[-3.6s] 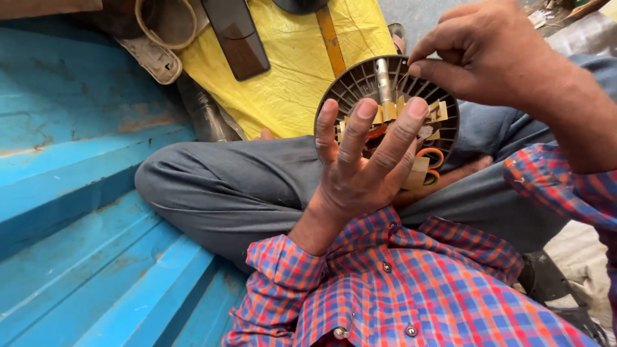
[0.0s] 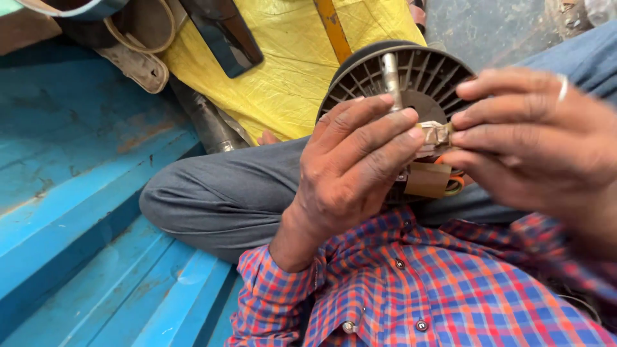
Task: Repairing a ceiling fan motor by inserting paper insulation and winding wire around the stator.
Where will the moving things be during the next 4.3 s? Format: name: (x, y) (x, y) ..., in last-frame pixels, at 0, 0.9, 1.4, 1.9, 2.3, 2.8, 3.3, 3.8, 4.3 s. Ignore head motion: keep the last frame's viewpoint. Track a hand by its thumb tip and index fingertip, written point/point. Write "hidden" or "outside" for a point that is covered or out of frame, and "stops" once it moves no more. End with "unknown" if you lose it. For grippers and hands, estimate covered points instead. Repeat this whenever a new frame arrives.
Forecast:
fan motor stator with shaft and paper insulation: (410, 137) (411, 187) (383, 176) (389, 159) stops
left hand: (409, 150)/(419, 131) (406, 190)/(413, 183) (390, 75)/(373, 77) (391, 213)/(411, 206) (404, 91)/(382, 79) (415, 111)/(393, 95) (360, 211)/(352, 199) (387, 230)/(387, 226) (398, 217)/(403, 219)
right hand: (496, 123)/(519, 110) (461, 139)/(447, 109) (412, 133)/(407, 116) (462, 252)/(431, 224) (496, 107)/(480, 102) (469, 60)/(436, 33) (406, 66)/(398, 54) (398, 105)/(396, 93) (442, 189)/(421, 175)

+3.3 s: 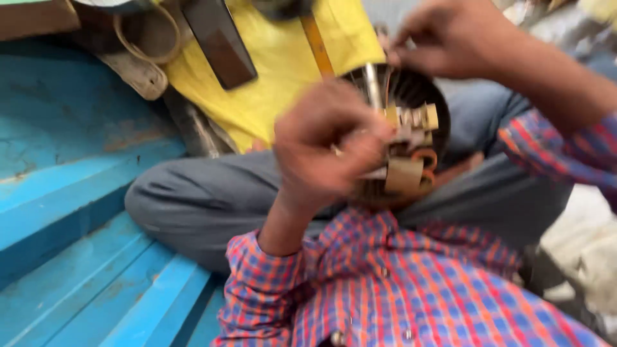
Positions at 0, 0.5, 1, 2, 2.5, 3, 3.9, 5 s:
left hand: (383, 128)/(375, 123) (394, 174)/(395, 168) (403, 163)/(409, 161) (397, 90)/(399, 81) (396, 97)/(394, 83) (401, 54)/(392, 48) (393, 158)/(387, 147) (406, 171)/(391, 161)
right hand: (404, 62)/(398, 52) (396, 93)/(395, 82) (436, 150)/(419, 137) (470, 181)/(446, 175) (403, 183)/(391, 168) unknown

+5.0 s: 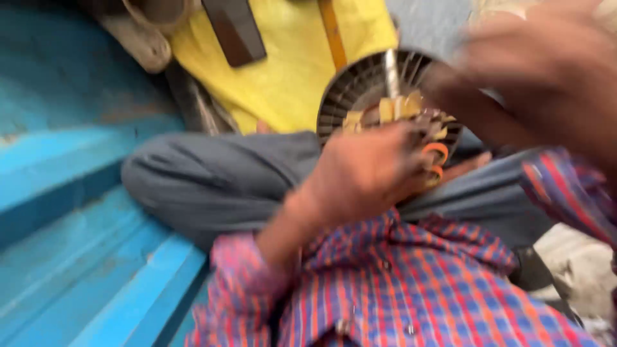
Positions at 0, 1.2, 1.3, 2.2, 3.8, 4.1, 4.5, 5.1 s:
fan motor stator with shaft and paper insulation: (397, 114) (397, 114) (397, 114) (397, 114) (421, 96) (399, 97) (400, 98) (390, 91)
thin copper winding wire: hidden hidden (414, 69) (421, 168) hidden hidden hidden hidden
left hand: (424, 160)/(410, 148) (429, 143)/(430, 131) (435, 87)/(429, 83) (426, 118)/(417, 101) (385, 115)/(374, 66) (381, 119)/(384, 106) (390, 116)/(382, 108) (363, 141)/(341, 123)
right hand: (421, 135)/(420, 123) (429, 84)/(425, 77) (432, 54)/(432, 41) (455, 170)/(453, 164) unknown

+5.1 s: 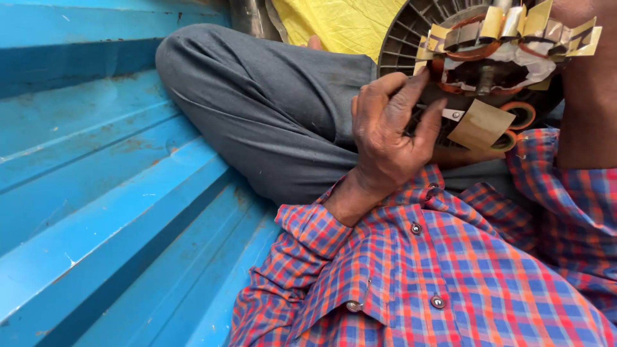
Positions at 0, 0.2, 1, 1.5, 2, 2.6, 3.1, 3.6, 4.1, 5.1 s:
fan motor stator with shaft and paper insulation: (496, 46) (505, 49) (546, 41) stops
left hand: (445, 101)/(428, 68) (452, 88)/(441, 69) outside (525, 100)/(575, 78) (564, 117)/(572, 101) outside (528, 75)/(549, 61) (567, 33)/(595, 15) outside outside
right hand: (567, 106)/(571, 112) (594, 53)/(598, 59) outside outside (593, 141)/(586, 110) outside (577, 29)/(565, 9) (556, 143)/(534, 128) (547, 157)/(530, 136) outside

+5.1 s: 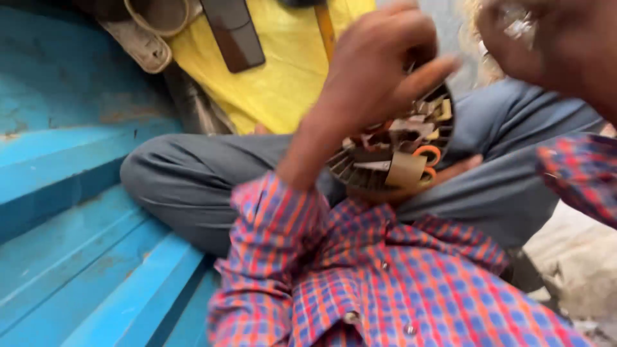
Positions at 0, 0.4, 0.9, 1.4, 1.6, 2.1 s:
thin copper winding wire: hidden (395, 92) hidden hidden hidden (406, 83)
left hand: (434, 75)/(410, 68) (409, 151)/(404, 148) (413, 155)/(414, 149) (422, 124)/(410, 104) (415, 217)/(413, 206) (411, 119)/(396, 109)
right hand: (481, 79)/(467, 60) (420, 79)/(415, 76) (425, 132)/(422, 126) (463, 86)/(472, 71) (426, 132)/(434, 116) (430, 47)/(438, 37)

